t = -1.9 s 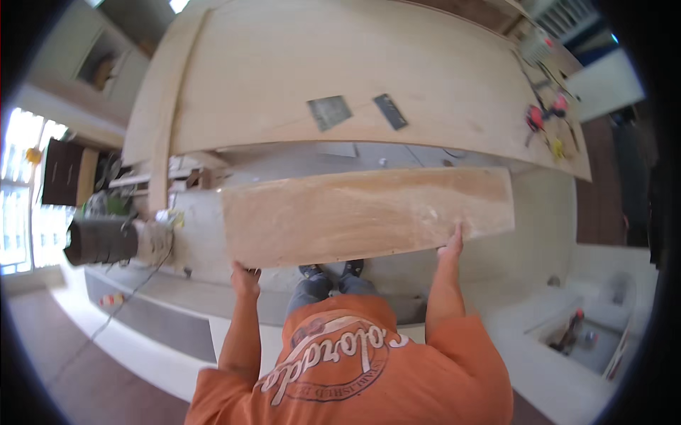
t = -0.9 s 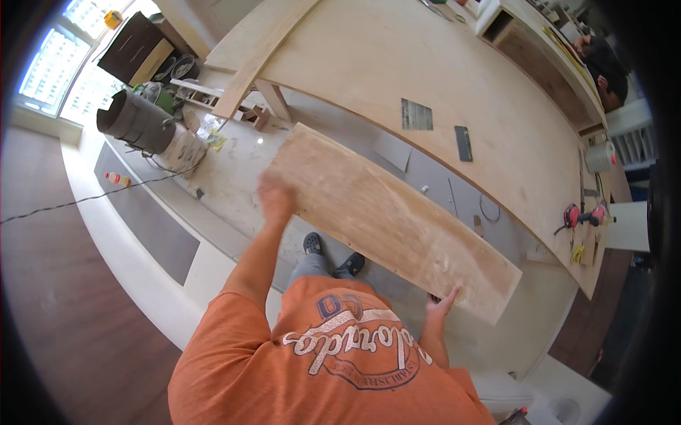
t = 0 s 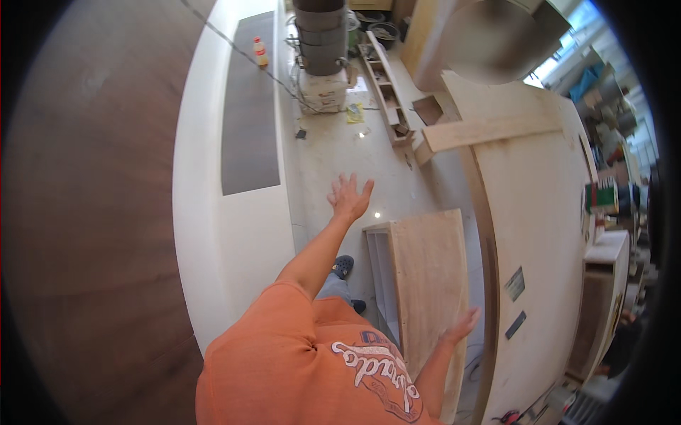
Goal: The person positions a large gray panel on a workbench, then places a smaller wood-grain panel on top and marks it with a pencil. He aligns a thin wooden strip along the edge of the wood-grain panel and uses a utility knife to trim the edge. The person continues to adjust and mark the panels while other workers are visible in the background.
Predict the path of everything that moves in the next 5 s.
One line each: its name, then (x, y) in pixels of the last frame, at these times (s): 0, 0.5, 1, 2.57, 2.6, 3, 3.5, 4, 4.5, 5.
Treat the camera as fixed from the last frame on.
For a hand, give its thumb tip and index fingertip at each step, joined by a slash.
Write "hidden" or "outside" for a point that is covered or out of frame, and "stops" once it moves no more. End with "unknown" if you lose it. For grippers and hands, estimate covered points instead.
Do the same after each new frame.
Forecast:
large gray laminate sheet: (251, 106) (251, 106) (251, 106) (257, 95) (257, 94) (257, 99) (260, 124) (297, 156) (299, 146) (330, 149)
small bottle with red cap and label: (260, 52) (260, 52) (260, 52) (284, 48) (288, 46) (294, 82) (303, 126) stops
left hand: (373, 186)/(353, 177) (381, 228)/(376, 216) (256, 190)/(244, 192) (240, 164)/(232, 166) (239, 164)/(232, 165) (235, 164)/(230, 165) (221, 184)/(214, 183) (288, 222)/(292, 222) (269, 200)/(287, 199) (248, 132)/(272, 138)
right hand: (475, 309)/(479, 307) (410, 206)/(379, 206) (412, 209)/(419, 203) (365, 203)/(375, 201) (365, 204)/(375, 201) (367, 201)/(374, 197) (387, 243)/(389, 239) (345, 247)/(341, 215) (360, 206)/(342, 198) (417, 216)/(405, 207)

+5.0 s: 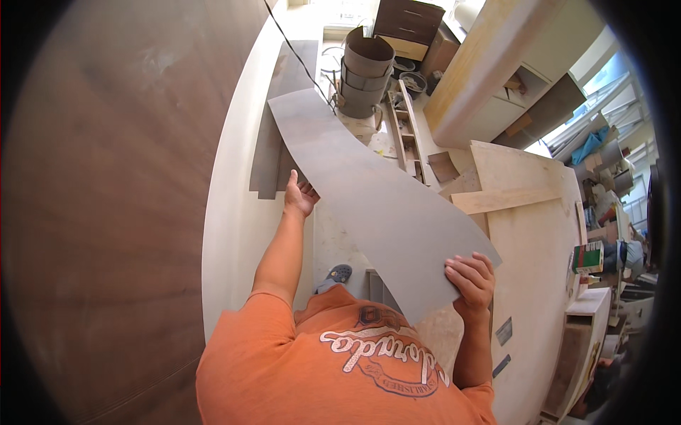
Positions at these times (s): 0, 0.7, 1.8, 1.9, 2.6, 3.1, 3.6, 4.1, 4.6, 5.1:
large gray laminate sheet: (370, 202) (403, 212) (455, 366) (454, 367) (423, 382) (424, 383) (420, 385) (422, 360) (428, 344) (428, 367)
left hand: (293, 169)/(310, 177) (306, 145)/(310, 147) (413, 277)/(417, 270) (422, 293)/(425, 285) (405, 311)/(402, 315) (405, 329)/(397, 332) (403, 338)/(394, 341) (403, 325)/(396, 324) (408, 334)/(398, 332) (406, 242)/(400, 239)
right hand: (456, 276)/(450, 270) (515, 316)/(519, 311) outside outside outside outside outside outside (406, 389)/(423, 393) (402, 387)/(415, 393)

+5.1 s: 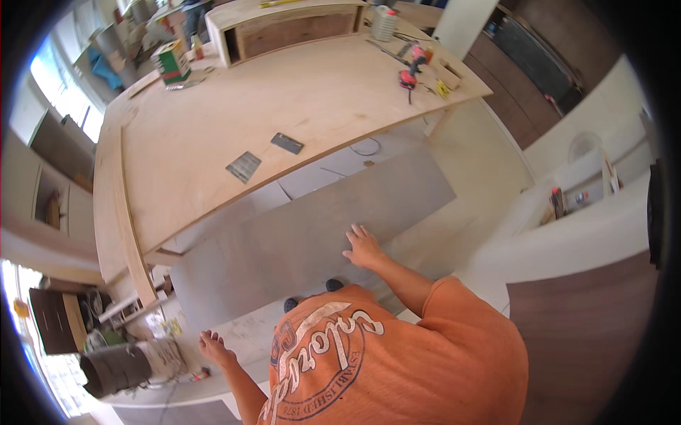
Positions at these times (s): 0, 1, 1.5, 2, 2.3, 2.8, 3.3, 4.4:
large gray laminate sheet: (314, 236) (366, 209) (376, 202) (371, 208) (358, 209) (326, 230) (287, 243) (300, 248)
black and yellow pencil: hidden hidden hidden hidden hidden hidden (384, 218) (420, 229)
left hand: (201, 333)/(205, 333) (323, 252)/(323, 240) (374, 223)/(364, 194) (374, 228)/(361, 202) (384, 225)/(370, 202) (391, 217)/(385, 194) (238, 298)/(224, 301) (228, 321)/(230, 324)
right hand: (346, 254)/(350, 232) (462, 205)/(461, 209) (537, 183)/(540, 185) (562, 244)/(561, 255) (563, 250)/(563, 258) (546, 168)/(546, 169) (379, 225)/(383, 215) (413, 226)/(414, 229)

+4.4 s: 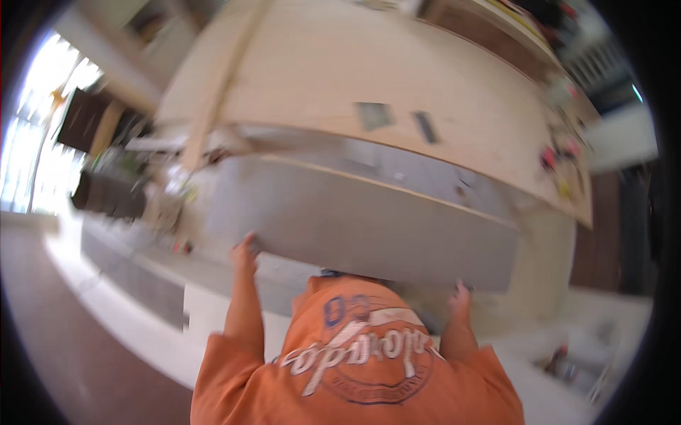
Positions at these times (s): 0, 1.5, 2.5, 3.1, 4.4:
large gray laminate sheet: (362, 223) (401, 241) (391, 241) (400, 242) (323, 219)
black and yellow pencil: (460, 287) (510, 260) (493, 254) (492, 252) (277, 176)
left hand: (249, 234)/(248, 237) (228, 232)/(223, 236) (239, 251)/(234, 236) (232, 233)/(229, 233) (303, 220)/(289, 197)
right hand: (458, 280)/(456, 282) (496, 258)/(507, 266) (487, 255)/(493, 251) (489, 252)/(498, 253) (275, 184)/(274, 174)

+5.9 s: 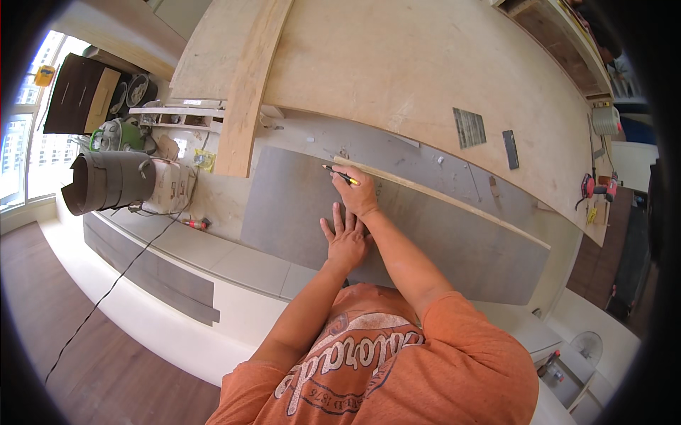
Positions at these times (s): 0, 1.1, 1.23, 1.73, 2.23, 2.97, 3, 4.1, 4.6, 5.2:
large gray laminate sheet: hidden (388, 225) (385, 224) (425, 240) (423, 234) (402, 224) (402, 224) (402, 221) (429, 229) (456, 230)
black and yellow pencil: (342, 174) (375, 190) (410, 224) (473, 292) (479, 294) (479, 293) (479, 293) (480, 287) (482, 282) (484, 278)
right hand: (337, 175)/(335, 167) (364, 188)/(369, 191) (400, 204)/(401, 214) (467, 286)/(470, 294) (472, 284)/(470, 287) (481, 285)/(479, 291) (481, 284)/(479, 291) (485, 275)/(484, 281) (476, 274)/(476, 279) (479, 272)/(476, 279)

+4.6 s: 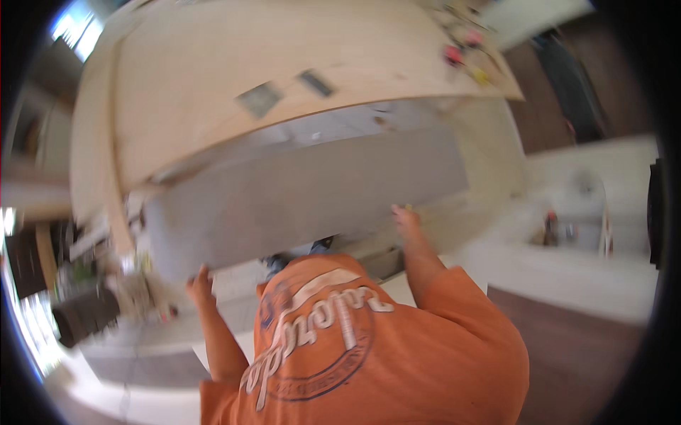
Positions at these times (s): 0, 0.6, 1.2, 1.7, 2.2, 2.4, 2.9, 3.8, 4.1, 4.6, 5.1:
large gray laminate sheet: (309, 197) (333, 181) (341, 176) (340, 178) (335, 182) (318, 185) (275, 198) (251, 209) stops
black and yellow pencil: (405, 208) (399, 203) (396, 197) (397, 197) (394, 197) (406, 202) (405, 202) (212, 248) stops
left hand: (203, 266)/(200, 269) (189, 257)/(193, 268) (204, 238)/(203, 247) (211, 232)/(208, 238) (214, 233)/(209, 237) (214, 249)/(206, 251) (214, 256)/(205, 262) (223, 251)/(210, 259) stops
right hand: (393, 205)/(397, 209) (387, 202)/(392, 210) (384, 200)/(390, 205) (385, 199)/(392, 203) (383, 202)/(389, 202) (392, 203)/(395, 205) (400, 191)/(403, 195) (203, 250)/(207, 252) (209, 258)/(209, 254) stops

